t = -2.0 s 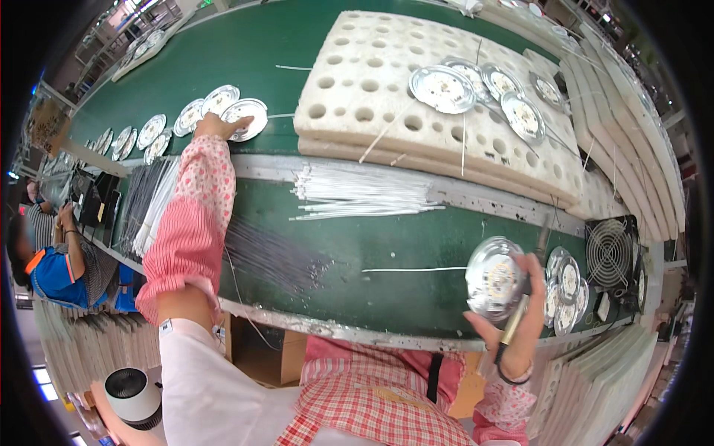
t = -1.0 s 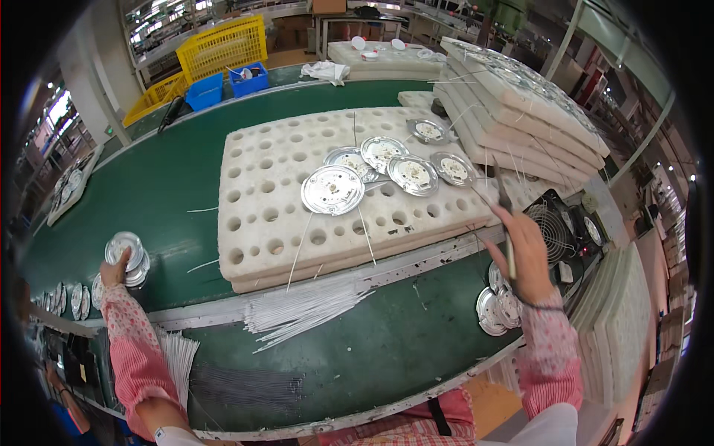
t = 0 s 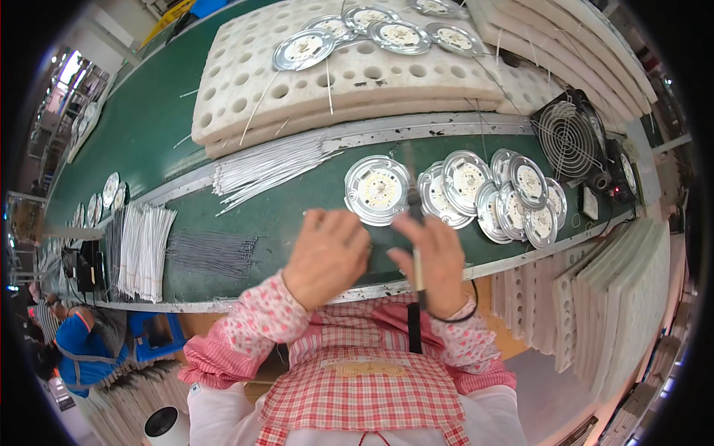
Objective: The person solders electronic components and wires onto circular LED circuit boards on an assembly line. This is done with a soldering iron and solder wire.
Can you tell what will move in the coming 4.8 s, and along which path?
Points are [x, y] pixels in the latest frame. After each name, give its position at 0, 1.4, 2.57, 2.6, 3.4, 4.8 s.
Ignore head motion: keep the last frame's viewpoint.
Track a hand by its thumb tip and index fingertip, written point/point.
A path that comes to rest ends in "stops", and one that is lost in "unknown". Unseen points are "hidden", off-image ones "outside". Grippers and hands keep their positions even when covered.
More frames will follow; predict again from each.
soldering iron: [416, 229] [391, 240] [427, 236] [432, 240] [423, 269] [394, 233]
thin solder wire: hidden [289, 227] [283, 227] [277, 231] [287, 237] [296, 262]
round LED board: [377, 190] [354, 231] [353, 238] stops
gray lead wire: hidden [304, 237] [317, 188] [317, 188] hidden hidden
left hand: [362, 251]/[359, 238] [340, 234]/[341, 229] [342, 227]/[328, 221] [334, 227]/[321, 222] [348, 260]/[343, 264] [341, 259]/[352, 235]
right hand: [397, 247]/[407, 218] [380, 267]/[372, 202] [391, 260]/[401, 221] [403, 257]/[411, 222] [413, 268]/[406, 254] [363, 273]/[381, 220]

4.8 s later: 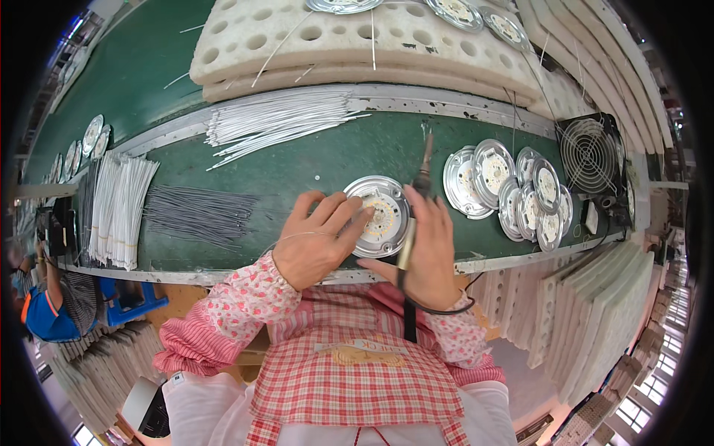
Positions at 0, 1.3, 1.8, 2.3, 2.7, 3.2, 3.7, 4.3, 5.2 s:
soldering iron: [415, 214] [447, 219] [446, 221] [426, 197] [422, 212] [414, 214] [434, 249] [420, 263] [422, 248]
thin solder wire: [299, 233] [319, 190] [319, 199] [315, 193] [303, 201] [289, 212] [275, 217] [282, 221] [278, 234]
round LED board: [375, 216] [409, 200] [411, 206] [396, 214] [385, 217] [361, 217] [354, 216] stops
white lead wire: hidden [320, 197] [320, 200] [301, 206] [295, 206] [267, 202] [263, 201] stops
gray lead wire: hidden [300, 160] [299, 165] [336, 150] [342, 151] [344, 144] stops
left hand: [350, 234]/[367, 210] [386, 210]/[387, 201] [386, 213]/[396, 204] [373, 217]/[377, 204] [397, 216]/[374, 208] [343, 207]/[339, 194] [337, 227]/[331, 225] [347, 234]/[341, 231] [319, 236]/[346, 207]
right hand: [373, 253]/[405, 198] [420, 216]/[435, 191] [420, 224]/[435, 196] [375, 263]/[416, 168] [370, 249]/[417, 181] [374, 245]/[403, 194] [408, 248]/[414, 222] [409, 258]/[396, 247] [418, 238]/[403, 231]

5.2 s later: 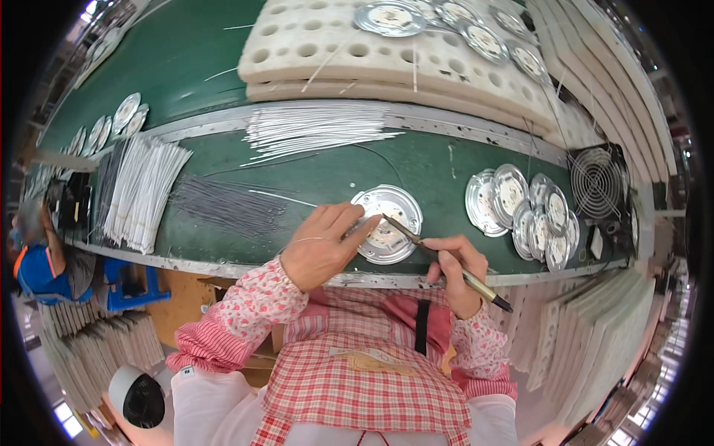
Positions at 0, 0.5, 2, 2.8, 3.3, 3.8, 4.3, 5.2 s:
soldering iron: [446, 262] [429, 229] [415, 226] [457, 211] [459, 220] [468, 228] [454, 215] [470, 266]
thin solder wire: [310, 239] [317, 207] [253, 172] [278, 173] [297, 173] [341, 198] [338, 209] [322, 218]
round LED board: [385, 224] [397, 228] [379, 16] stops
round LED board: [510, 195] [510, 195] [407, 208] [431, 215] [433, 224] [441, 228] [418, 228] [410, 227]
white lead wire: [296, 201] [297, 204] [331, 62] stops
gray lead wire: hidden hidden hidden hidden [341, 198] [378, 218] [312, 218] hidden
left hand: [349, 245]/[379, 218] [361, 226]/[382, 202] [297, 192]/[292, 186] [302, 204]/[306, 188] [366, 202]/[367, 195] [412, 224]/[420, 213] [401, 231]/[405, 220] [372, 226]/[371, 218]
right hand: [444, 252]/[429, 245] [381, 268]/[427, 201] [389, 257]/[407, 218] [414, 252]/[450, 196] [433, 262]/[441, 184] [469, 260]/[448, 185] [386, 278]/[446, 197] [461, 263]/[460, 249]

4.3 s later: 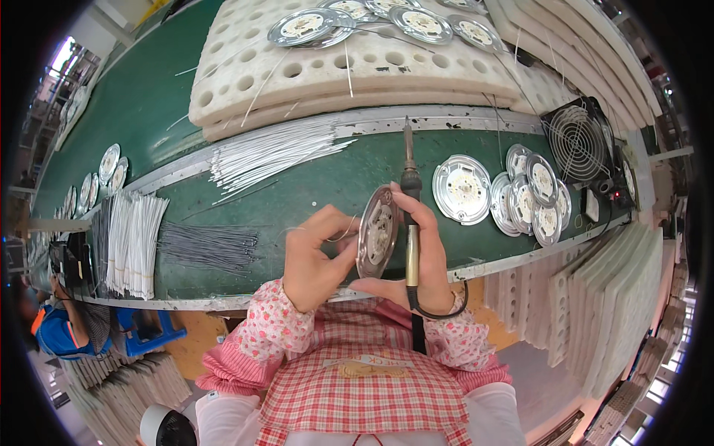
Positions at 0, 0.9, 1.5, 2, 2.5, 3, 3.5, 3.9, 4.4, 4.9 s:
soldering iron: [411, 212] [442, 259] [438, 267] [443, 256] [396, 226] [425, 278] [461, 248] [447, 234] [428, 220] [409, 212]
thin solder wire: [296, 229] [287, 239] [305, 240] [301, 241] [301, 252] [305, 226] [309, 196] [326, 211] [309, 214] [293, 223]
round LED board: [378, 232] [374, 231] [374, 231] [374, 231] [368, 233] [391, 278] [422, 197] [411, 207] [388, 228] [377, 221]
white lead wire: hidden hidden hidden hidden hidden hidden [335, 214] [339, 232] [310, 244] [291, 251]
gray lead wire: [273, 242] hidden hidden hidden hidden hidden [341, 165] [329, 158] [358, 154] [409, 147]
left hand: [362, 238]/[364, 226] [337, 237]/[334, 230] [356, 251]/[356, 242] [345, 247]/[362, 226] [346, 246]/[368, 224] [317, 152]/[312, 143] [376, 204]/[380, 196] [390, 221]/[398, 212] [364, 235]/[370, 222] [376, 222]/[359, 219]
right hand: [354, 287]/[398, 195] [433, 258]/[428, 244] [427, 265]/[416, 255] [435, 251]/[423, 246] [371, 270]/[388, 212] [405, 304]/[411, 267] [424, 225]/[434, 206] [420, 229]/[432, 201] [380, 273]/[407, 196] [359, 259]/[405, 178]

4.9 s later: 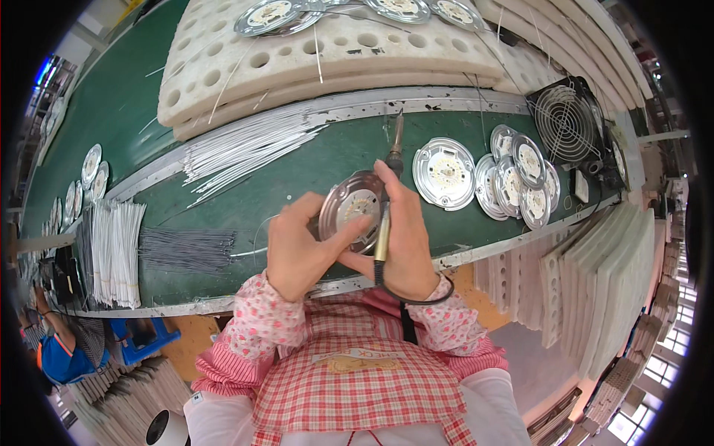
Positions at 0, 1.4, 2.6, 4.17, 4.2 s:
soldering iron: [388, 201] [420, 259] [437, 189] [407, 217] [407, 218]
thin solder wire: [268, 220] [288, 209] [249, 244] [278, 217] [279, 218]
round LED board: [355, 212] [356, 222] [337, 100] [257, 26] [257, 26]
round LED board: [445, 173] [445, 173] [445, 173] [381, 226] [379, 227]
gray lead wire: [385, 132] [409, 170] hidden hidden hidden
left hand: [353, 214]/[336, 211] [340, 226]/[336, 217] [326, 81]/[322, 65] [354, 229]/[356, 218] [354, 230]/[356, 219]
right hand: [339, 252]/[381, 165] [412, 252]/[397, 241] [382, 225]/[440, 150] [414, 262]/[389, 171] [412, 265]/[388, 173]

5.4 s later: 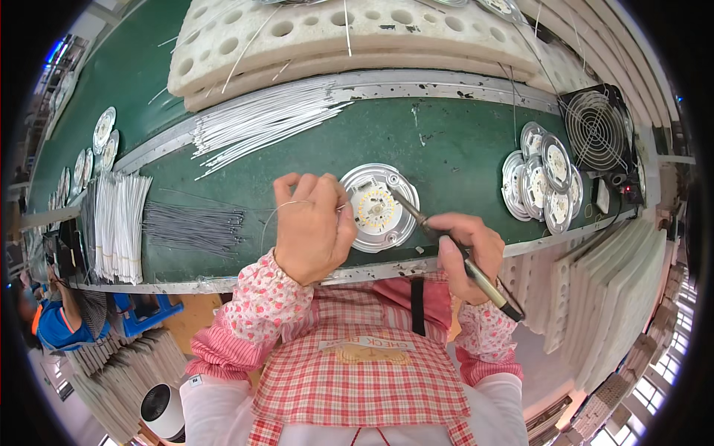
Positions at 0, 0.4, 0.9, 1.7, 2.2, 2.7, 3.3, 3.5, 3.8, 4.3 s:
soldering iron: [453, 251] [446, 255] [454, 238] [438, 223] [417, 258] [460, 227] [460, 211] [458, 209] [437, 219] [432, 184]
thin solder wire: [288, 203] [310, 196] [313, 184] [291, 223] [245, 263] [282, 144] [309, 146] [322, 159] [327, 174] [306, 178]
round LED board: [377, 207] [377, 207] [377, 207] [377, 206] [386, 256] [417, 173] [419, 166] [419, 170] [415, 189] [396, 198]
white lead wire: hidden hidden hidden hidden hidden [279, 162] [327, 166] [332, 177] [328, 188] [294, 206]
gray lead wire: [262, 210] hidden hidden hidden hidden hidden [320, 114] [325, 120] [366, 134] [371, 123]
left hand: [342, 206]/[338, 196] [358, 210]/[362, 197] [360, 207]/[368, 192] [337, 222]/[370, 197] [324, 102]/[320, 97] [332, 144]/[362, 115] [379, 167]/[383, 156] [394, 180]/[400, 169] [387, 189]/[396, 178] [377, 194]/[380, 188]
right hand: [434, 240]/[434, 223] [434, 245]/[422, 237] [442, 232]/[427, 224] [407, 232]/[423, 196] [396, 285]/[405, 253] [426, 198]/[438, 178] [429, 197]/[447, 176] [427, 202]/[445, 181] [394, 237]/[422, 200] [370, 251]/[419, 150]

